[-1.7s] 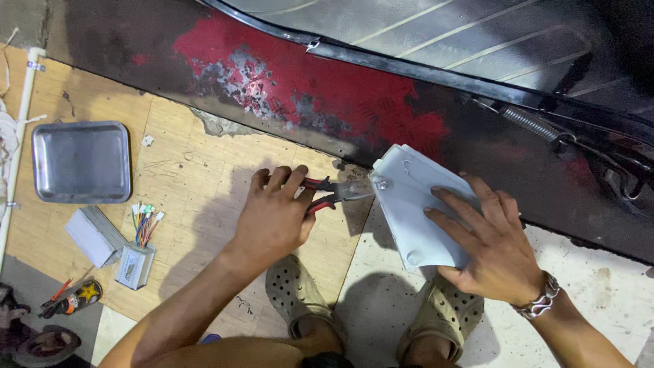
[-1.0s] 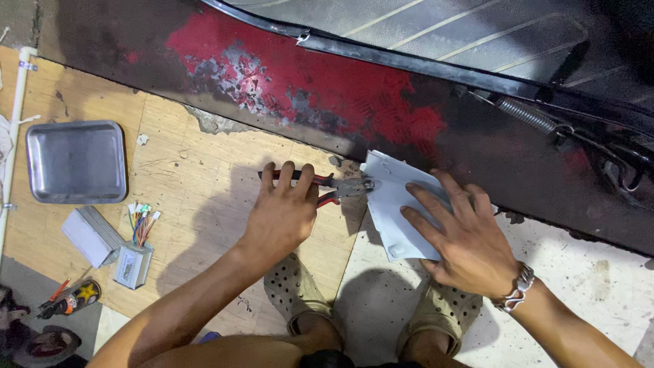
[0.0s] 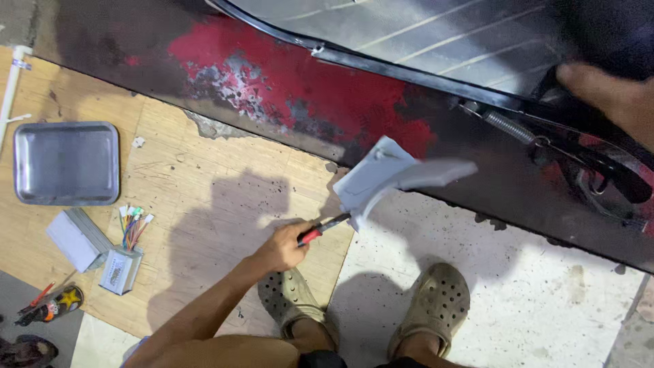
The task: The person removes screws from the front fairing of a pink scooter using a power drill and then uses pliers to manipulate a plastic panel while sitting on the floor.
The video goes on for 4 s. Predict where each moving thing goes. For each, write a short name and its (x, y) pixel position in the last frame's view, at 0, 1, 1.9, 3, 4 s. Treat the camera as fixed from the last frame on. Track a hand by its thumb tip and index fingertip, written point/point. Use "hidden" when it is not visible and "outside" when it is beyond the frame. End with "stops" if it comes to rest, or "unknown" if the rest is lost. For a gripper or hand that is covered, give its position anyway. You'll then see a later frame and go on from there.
red and black pliers: (317, 230) (306, 231) (298, 242) (312, 244) (291, 220)
pink and white plastic fairing panel: (388, 179) (289, 172) (329, 205) (344, 181) (377, 200)
cordless power drill: hidden (478, 256) (466, 261) (482, 243) (486, 247)
left hand: (306, 245)/(313, 232) (316, 240)/(318, 233) (307, 248)/(318, 236) (309, 250)/(320, 239) (281, 233)/(281, 213)

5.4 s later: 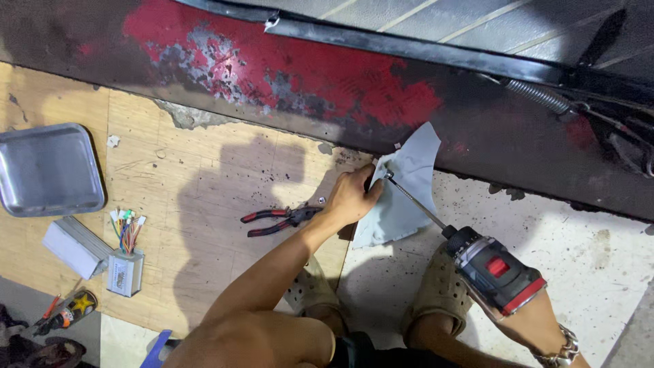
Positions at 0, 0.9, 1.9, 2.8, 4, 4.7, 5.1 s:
pink and white plastic fairing panel: (402, 194) (394, 199) (393, 193) (377, 191) stops
cordless power drill: (495, 274) (493, 273) (481, 278) (481, 285) (483, 255) (487, 237) (487, 237)
small metal screw and clip: (388, 175) (379, 175) (379, 171) hidden (313, 206) (389, 238) (387, 232)
left hand: (381, 182)/(377, 172) (371, 186)/(368, 178) (371, 187)/(365, 179) (330, 208)/(331, 201) (321, 209)/(318, 203) (376, 230)/(384, 230) (379, 233)/(387, 232)
right hand: (471, 289)/(481, 277) (468, 289)/(475, 278) (479, 295)/(483, 260) (479, 303)/(491, 287) (478, 266)/(498, 239) (388, 267)/(394, 225) (399, 254)/(392, 222)

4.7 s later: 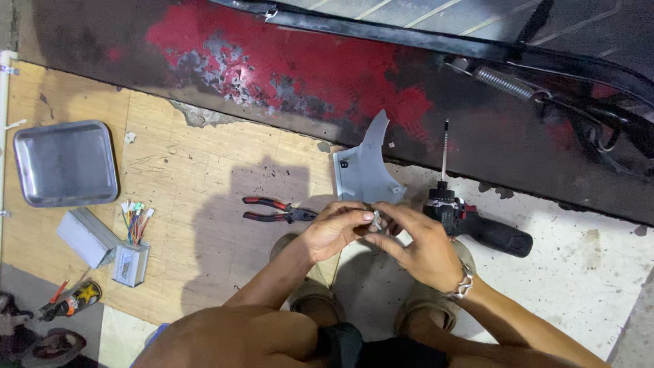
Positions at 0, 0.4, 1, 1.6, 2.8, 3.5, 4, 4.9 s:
small metal screw and clip: (376, 220) (376, 217) (382, 222) (361, 233) (385, 217) (366, 204) (376, 211) (379, 199)
left hand: (365, 215)/(373, 215) (368, 217)/(376, 217) (379, 231)/(376, 214) (378, 229)/(374, 209) (374, 227)/(371, 202) (365, 211)/(364, 194) (372, 222)/(371, 201) (367, 206)/(364, 198)
right hand: (373, 244)/(379, 205) (386, 236)/(379, 206) (395, 213)/(386, 227) (379, 217)/(376, 237) (380, 224)/(385, 225) (379, 203)/(371, 210) (385, 208)/(379, 222) (385, 201)/(384, 199)

